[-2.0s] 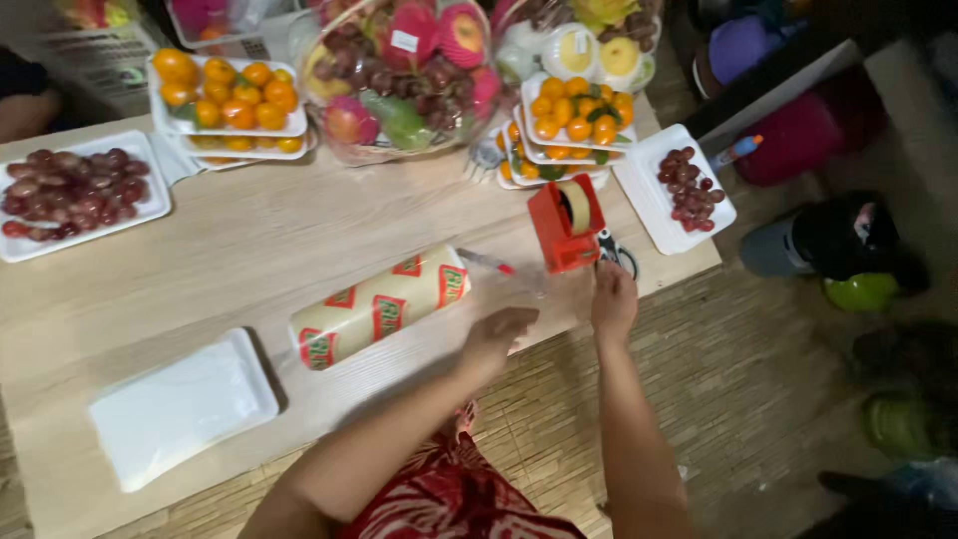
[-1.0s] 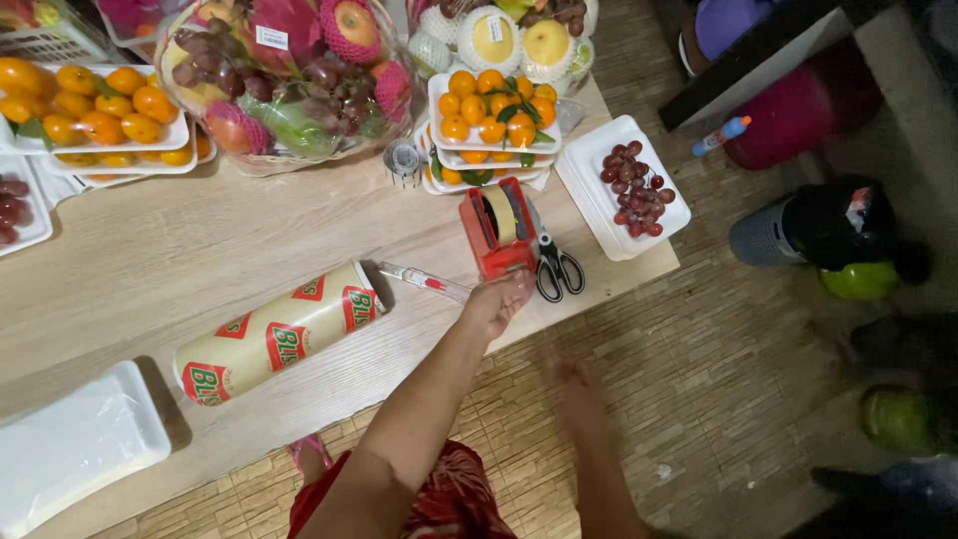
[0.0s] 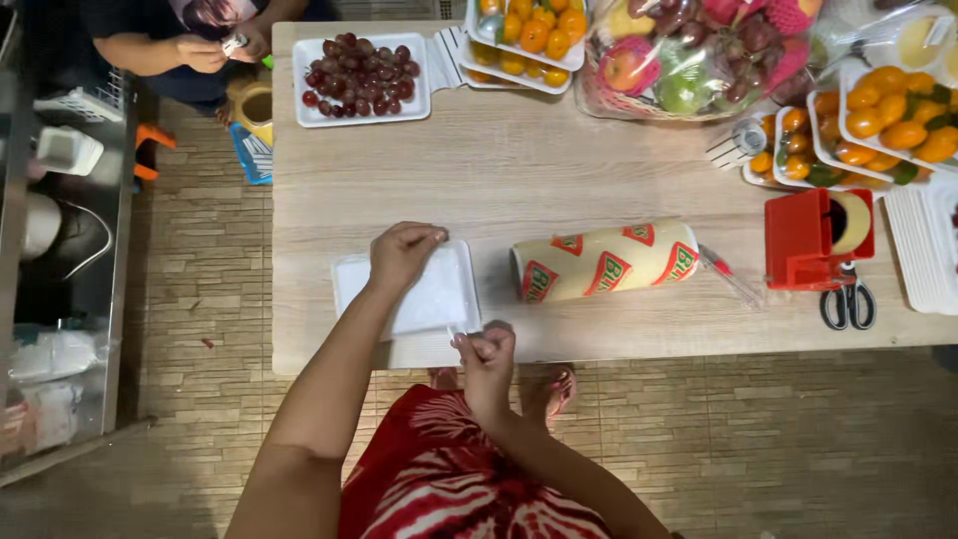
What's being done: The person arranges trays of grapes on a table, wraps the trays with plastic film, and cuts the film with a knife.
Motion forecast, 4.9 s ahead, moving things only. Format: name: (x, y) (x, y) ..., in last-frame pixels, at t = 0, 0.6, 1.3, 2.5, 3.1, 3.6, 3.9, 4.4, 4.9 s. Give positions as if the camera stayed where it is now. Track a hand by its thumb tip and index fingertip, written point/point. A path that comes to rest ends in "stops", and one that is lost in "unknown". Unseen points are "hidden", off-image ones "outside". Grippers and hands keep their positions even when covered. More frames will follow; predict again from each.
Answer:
left hand: (443, 234)/(442, 229) (428, 235)/(424, 205) (787, 282)/(802, 305) (844, 317)/(837, 321) (414, 249)/(412, 241) (382, 231)/(375, 210) (376, 238)/(375, 214) (378, 243)/(375, 243) (376, 305)/(384, 262)
right hand: (458, 334)/(484, 332) (464, 342)/(491, 341) (846, 292)/(832, 302) (817, 459)/(805, 446) (458, 393)/(503, 342) (386, 343)/(403, 352) (390, 336)/(412, 347) (389, 334)/(404, 347) (389, 349)/(412, 345)

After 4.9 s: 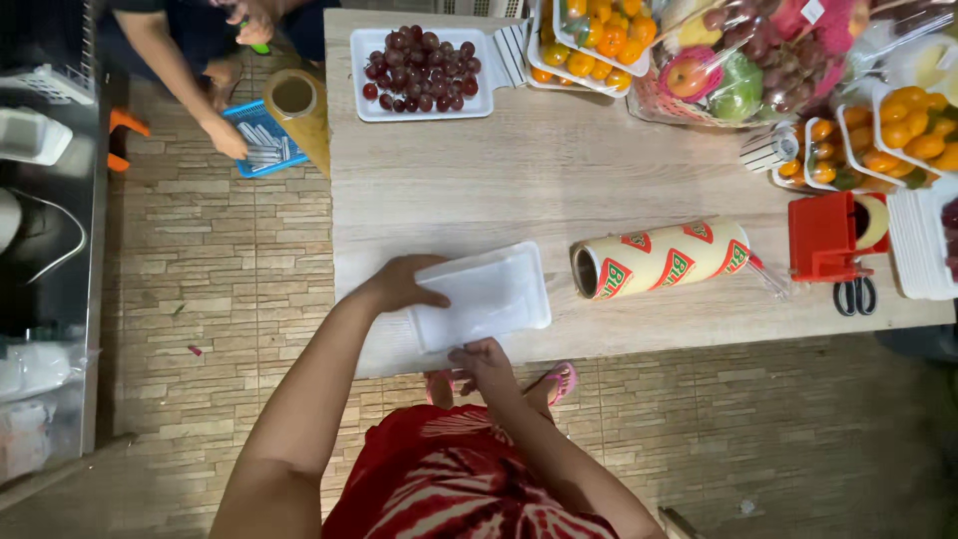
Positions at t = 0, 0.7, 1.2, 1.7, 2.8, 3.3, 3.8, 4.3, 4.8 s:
film-wrapped white tray of red grapes: (479, 296) (483, 316) (420, 294) (320, 346) (378, 78) (393, 81) stops
white foam tray of dark red grapes: (422, 73) (422, 73) (422, 73) (414, 91) (634, 355) (684, 366) (586, 331) (606, 309) (591, 294)
roll of plastic film with red logos: (660, 258) (660, 258) (660, 258) (660, 258) (660, 258) (658, 259) (599, 222) (594, 208) (599, 192)
left hand: (455, 309)/(450, 265) (480, 398)/(478, 358) (350, 351)/(395, 310) (255, 426)/(297, 379) (351, 108)/(326, 132) (587, 256)/(585, 259) (526, 220)/(522, 218) (523, 196)/(520, 193) (530, 172)/(528, 169)
right hand: (454, 353)/(471, 348) (552, 312)/(529, 301) (483, 141)/(486, 140) (466, 128)/(472, 118) (675, 404)/(681, 378) (728, 409)/(722, 379) (640, 349)/(628, 322) (660, 280)/(654, 256) (635, 259)/(634, 238)

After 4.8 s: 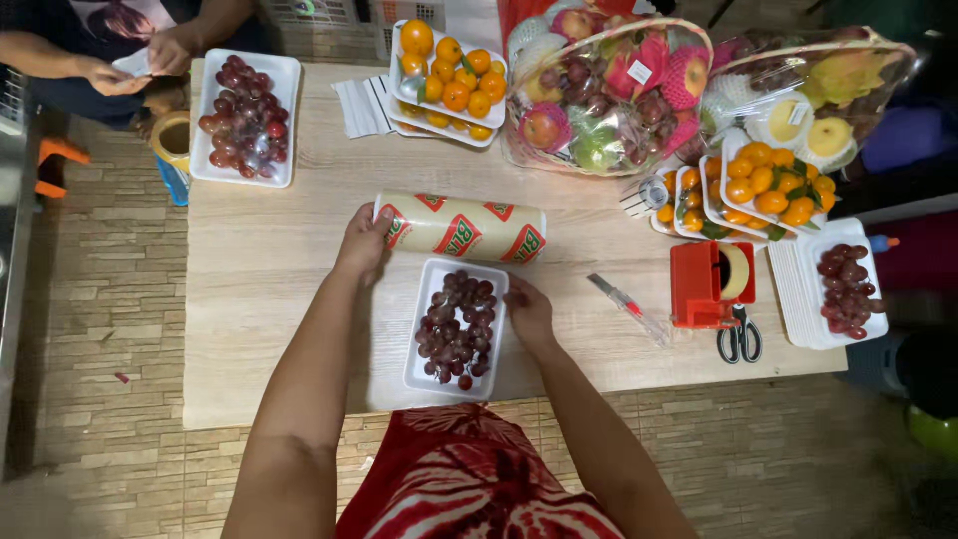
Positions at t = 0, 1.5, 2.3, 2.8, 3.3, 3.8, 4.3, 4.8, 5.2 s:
roll of plastic film with red logos: (460, 228) (460, 236) (451, 233) (454, 233) (457, 235) (459, 297) stops
left hand: (390, 208)/(394, 204) (422, 257)/(393, 229) (420, 215)/(413, 217) (404, 203)/(402, 209) (402, 234)/(402, 235) (381, 304)/(382, 312) (391, 461)/(390, 454) (412, 417)/(407, 411) (416, 423)/(408, 382)
right hand: (505, 293)/(507, 272) (529, 253)/(539, 239) (480, 229)/(495, 195) (492, 238)/(501, 231) (529, 261)/(523, 256) (564, 322)/(560, 325) (514, 465)/(524, 452) (480, 422)/(497, 413) (486, 438)/(501, 388)

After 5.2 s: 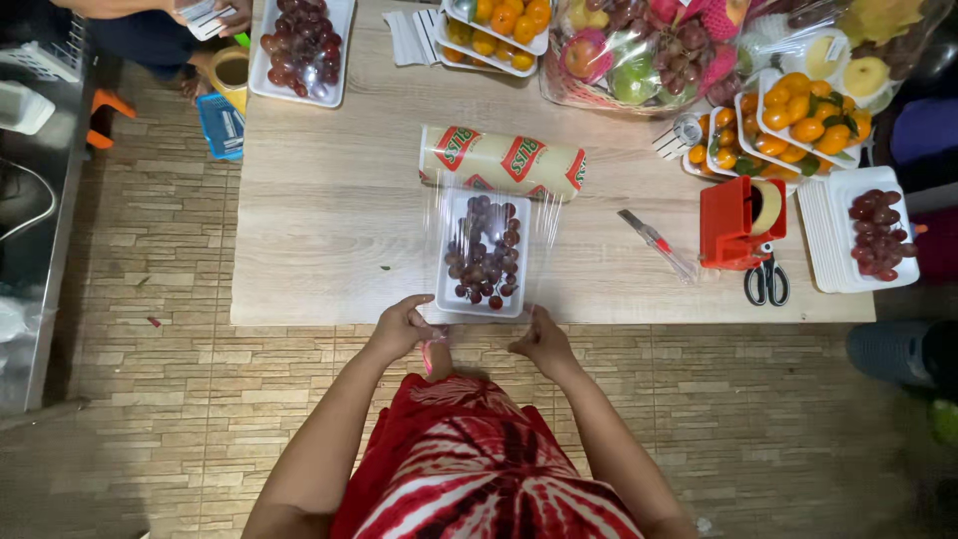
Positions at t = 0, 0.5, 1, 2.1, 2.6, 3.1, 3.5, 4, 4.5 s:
white foam tray of dark red grapes: (484, 252) (484, 252) (484, 252) (495, 285) (508, 321) (509, 304) (511, 268) (517, 223) (515, 193)
roll of plastic film with red logos: (501, 163) (501, 163) (501, 163) (501, 163) (504, 249) (494, 273) (474, 263) (453, 235) (485, 278)
left hand: (438, 336)/(431, 300) (439, 298)/(439, 295) (420, 280)/(430, 282) (422, 276)/(437, 275) (460, 293)/(443, 272) (450, 283)/(433, 269) (460, 289)/(438, 265) (450, 223)/(436, 222) (468, 269)/(444, 268)
right hand: (506, 351)/(522, 307) (526, 309)/(529, 300) (533, 296)/(532, 283) (507, 285)/(518, 282) (525, 328)/(537, 314) (538, 300)/(543, 289) (534, 257)/(537, 262) (543, 212)/(544, 220) (537, 181)/(540, 191)

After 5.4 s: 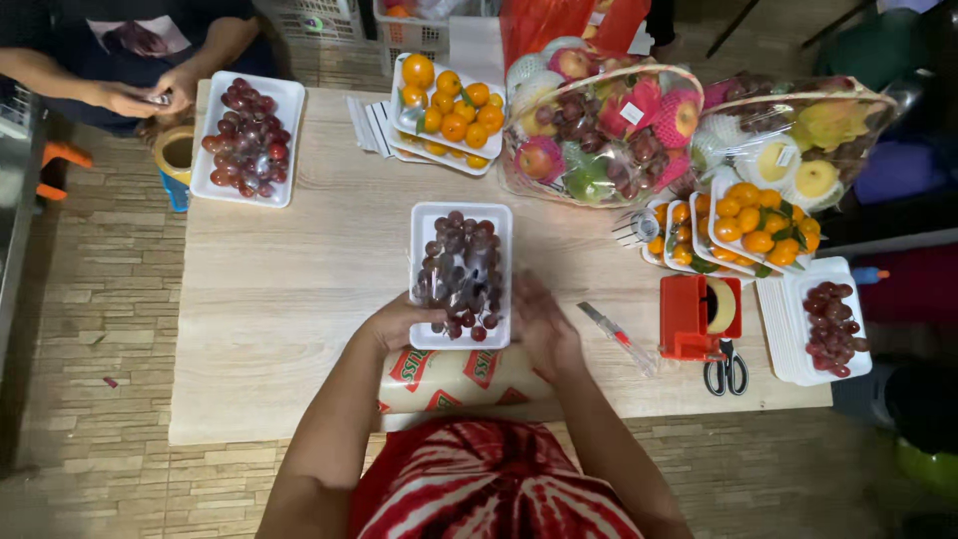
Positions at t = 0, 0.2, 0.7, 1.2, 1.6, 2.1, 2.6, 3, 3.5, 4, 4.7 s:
white foam tray of dark red grapes: (461, 275) (450, 265) (462, 256) (467, 252) (470, 253) (476, 253) (444, 224) (457, 225) (480, 382) (479, 411) (463, 428)
knife with red and clear handle: (618, 335) (618, 335) (616, 335) (528, 354) (442, 345) (584, 339) (592, 327) (582, 331) stops
left hand: (449, 324)/(455, 287) (443, 318)/(446, 283) (453, 306)/(454, 275) (453, 305)/(456, 273) (456, 306)/(460, 272) (460, 305)/(465, 269) (442, 293)/(445, 259) (472, 325)/(472, 285) (278, 401)/(419, 352) (417, 412)/(458, 340) (423, 436)/(452, 364)
right hand: (548, 301)/(533, 269) (525, 357)/(552, 328) (609, 350)/(627, 320) (533, 373)/(529, 356) (456, 366)/(455, 346) (597, 363)/(586, 340) (587, 341)/(596, 318) (615, 325)/(544, 246) (597, 291)/(534, 313) (627, 344)/(533, 334) (438, 366)/(437, 353)

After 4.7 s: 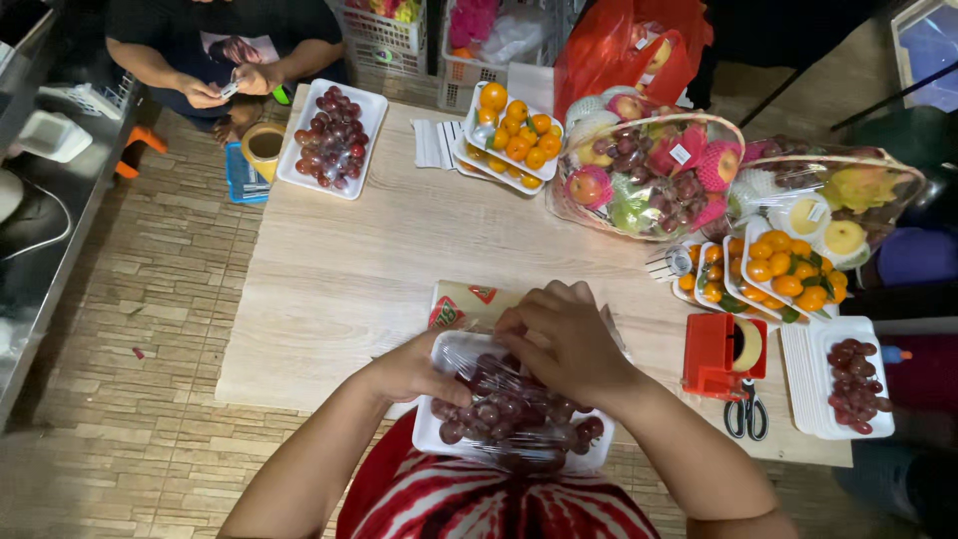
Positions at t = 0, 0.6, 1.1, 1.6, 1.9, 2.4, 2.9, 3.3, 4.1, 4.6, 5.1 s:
white foam tray of dark red grapes: (513, 404) (521, 411) (525, 414) (519, 412) (519, 414) (524, 421) (536, 437) (522, 429) (516, 414) (544, 321) (604, 396)
left hand: (473, 408)/(503, 349) (484, 334)/(489, 364) (501, 328)/(511, 364) (481, 319)/(501, 349) (478, 319)/(499, 351) (471, 332)/(493, 359) (490, 346)/(517, 367) (489, 352)/(518, 341) (481, 315)/(500, 342) (449, 325)/(475, 303) (553, 369)/(558, 296)
right hand: (501, 340)/(500, 329) (501, 316)/(503, 319) (586, 364)/(610, 370) (600, 398)/(606, 383) (608, 381)/(611, 379) (624, 389)/(630, 403) (622, 371)/(627, 377) (585, 383)/(579, 385) (570, 369)/(541, 366) (613, 343)/(556, 315) (623, 334)/(596, 347)

